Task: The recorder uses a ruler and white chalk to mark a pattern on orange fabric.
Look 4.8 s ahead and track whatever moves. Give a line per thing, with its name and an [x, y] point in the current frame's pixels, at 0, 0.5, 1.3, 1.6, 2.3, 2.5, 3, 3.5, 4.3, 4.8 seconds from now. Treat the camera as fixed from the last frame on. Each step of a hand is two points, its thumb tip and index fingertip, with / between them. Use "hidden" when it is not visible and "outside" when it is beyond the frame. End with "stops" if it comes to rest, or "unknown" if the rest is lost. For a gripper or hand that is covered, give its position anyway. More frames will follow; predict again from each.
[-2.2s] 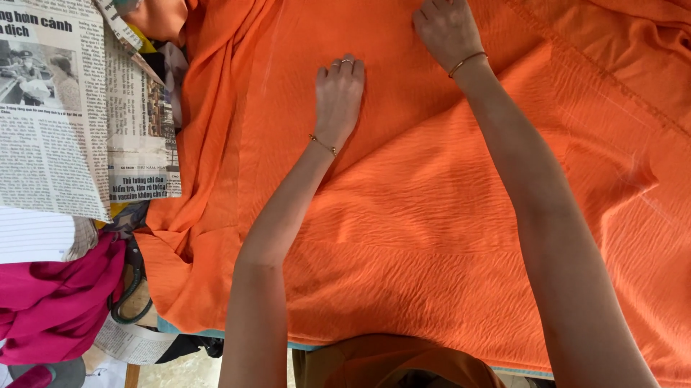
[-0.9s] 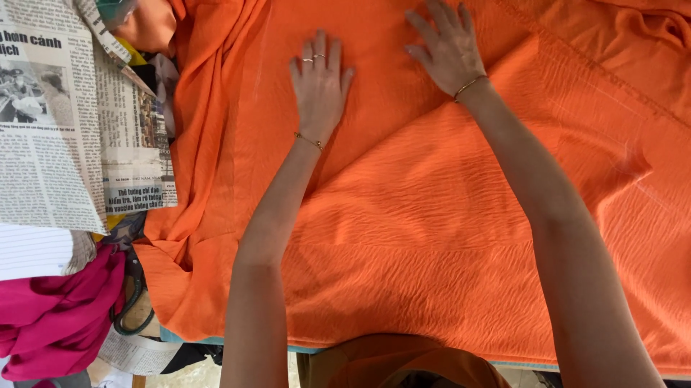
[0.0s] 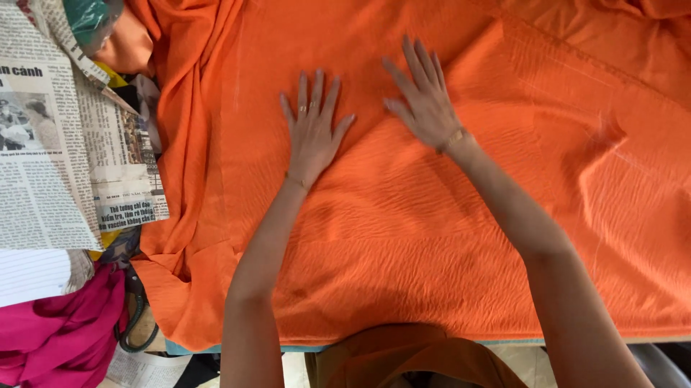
orange fabric: [399, 156] [444, 155] [523, 227] [542, 215] [450, 180] [445, 172] [445, 177] [425, 152] [406, 134] [389, 134]
left hand: [354, 115]/[334, 77] [377, 244]/[363, 209] [468, 309]/[465, 273] [506, 336]/[513, 301] [505, 324]/[504, 293] [451, 294]/[446, 270] [327, 243]/[329, 221] [284, 217]/[291, 195] [253, 184]/[252, 173] [259, 156]/[246, 137]
right hand: [383, 102]/[385, 59] [515, 227]/[541, 203] [595, 328]/[630, 314] [633, 331]/[677, 321] outside outside [630, 203]/[648, 191] [499, 149]/[526, 128] unknown

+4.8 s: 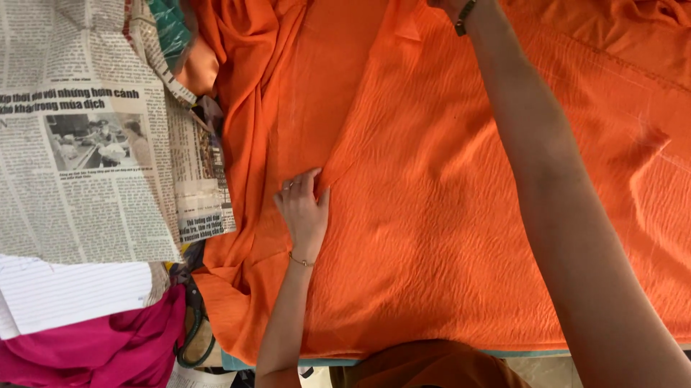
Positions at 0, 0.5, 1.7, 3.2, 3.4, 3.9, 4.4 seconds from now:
left hand: [326, 187]/[315, 170] [332, 114]/[324, 102] [329, 102]/[316, 88] [334, 19]/[332, 27] [334, 19]/[331, 30] [334, 19]/[331, 31] [339, 29]/[333, 7]

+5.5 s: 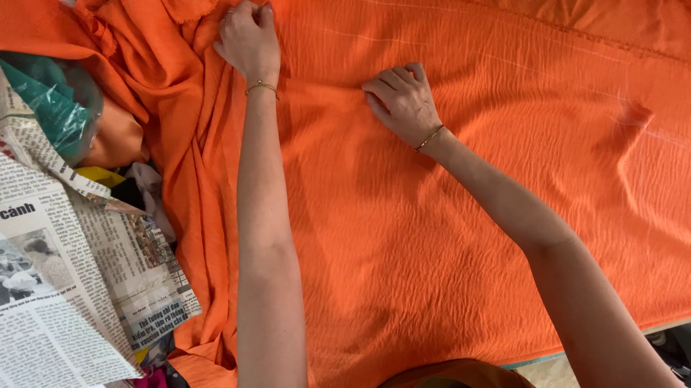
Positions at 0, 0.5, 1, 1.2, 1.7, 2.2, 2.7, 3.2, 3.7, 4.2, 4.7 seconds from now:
orange fabric: [421, 178] [424, 181] [421, 177] [418, 176] [420, 174] [431, 165] [436, 180] [436, 180] [412, 166] [428, 169] [440, 178]
left hand: [265, 8]/[262, 19] [267, 3]/[263, 4] [317, 48]/[293, 26] [358, 79]/[346, 65] [370, 54]/[357, 43] [417, 196]/[402, 158] [493, 278]/[485, 240] [566, 294]/[566, 256] [642, 323]/[650, 284] [639, 325]/[649, 295] [591, 238]/[599, 222]
right hand: [369, 92]/[368, 89] [371, 90]/[371, 88] [382, 127]/[382, 111] [408, 185]/[406, 165] [468, 252]/[468, 231] [476, 274]/[476, 256] [543, 315]/[550, 298] outside outside outside outside

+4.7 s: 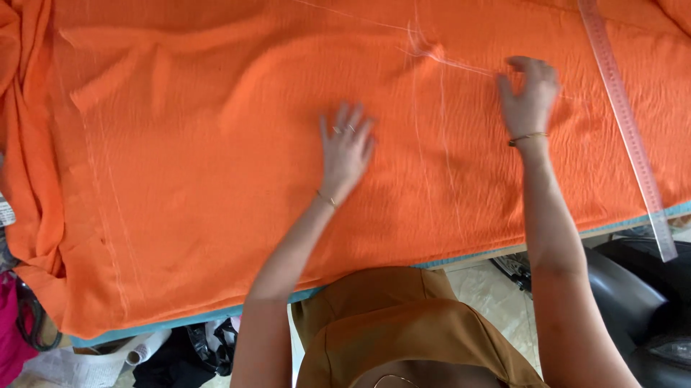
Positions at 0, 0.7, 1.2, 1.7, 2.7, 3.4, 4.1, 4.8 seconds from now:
orange fabric: [281, 108] [293, 109] [297, 114] [293, 116] [306, 103] [277, 118] [277, 97] [277, 97]
long clear plastic ruler: [623, 113] [623, 113] [623, 113] [623, 113] [623, 113] [583, 82] [575, 80] [169, 38]
left hand: [373, 139]/[370, 119] [339, 35]/[348, 26] [341, 31]/[349, 26] [347, 32]/[350, 23] [274, 107]/[262, 89] [140, 263]/[120, 258] [125, 253]/[103, 248] [72, 201]/[54, 190]
right hand: [503, 79]/[512, 65] [435, 41]/[440, 29] [439, 40]/[440, 29] [441, 40]/[440, 31] [431, 74]/[434, 52] [589, 104]/[601, 97] [583, 83]/[580, 86] [213, 5]/[205, 2]

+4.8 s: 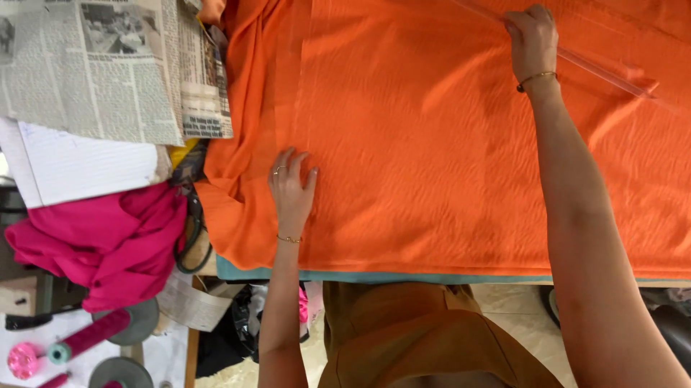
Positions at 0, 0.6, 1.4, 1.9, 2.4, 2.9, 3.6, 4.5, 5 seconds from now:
orange fabric: [480, 108] [469, 106] [468, 107] [464, 107] [461, 102] [460, 92] [458, 99] [455, 105] [449, 111]
long clear plastic ruler: [545, 46] [507, 5] [462, 17] [438, 48] [456, 38] [481, 13] [476, 14] [481, 6] [481, 8]
left hand: [313, 168]/[304, 154] [307, 105]/[296, 86] [317, 46]/[310, 50] [318, 55]/[300, 41] [311, 55]/[300, 36] [320, 3]/outside outside outside outside
right hand: [513, 21]/[508, 17] [511, 16]/[501, 8] [479, 36]/[471, 28] [459, 69]/[451, 57] [471, 60]/[465, 52] [494, 34]/[490, 25] [491, 42]/[487, 33] stops

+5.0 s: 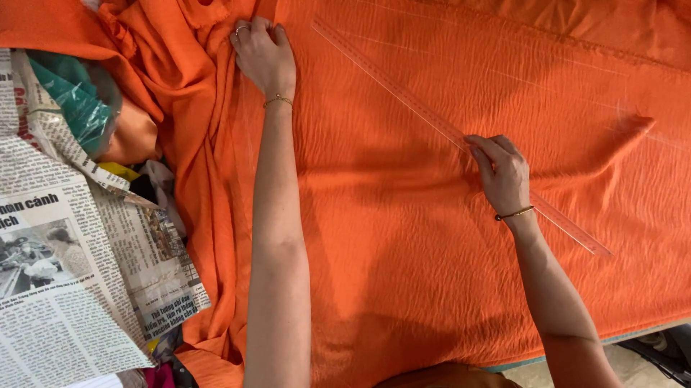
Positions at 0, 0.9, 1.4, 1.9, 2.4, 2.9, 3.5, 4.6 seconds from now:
orange fabric: [432, 183] [435, 181] [447, 196] [507, 229] [518, 248] [518, 248] [504, 258] [501, 247]
long clear plastic ruler: [461, 141] [462, 145] [523, 215] [602, 303] [642, 333] [657, 338] [620, 241] [468, 266]
left hand: [276, 25]/[271, 31] [295, 38]/[278, 25] [427, 197]/[416, 167] [514, 267]/[516, 229] [585, 316]/[593, 284] [605, 370]/[611, 338] [509, 358]/[492, 336] outside/[438, 374]
right hand: [475, 147]/[469, 136] [480, 156]/[473, 144] [542, 233]/[538, 222] [610, 318]/[609, 306] [653, 358]/[649, 345] [668, 351]/[667, 339] [624, 240]/[620, 236] [479, 268]/[471, 263]

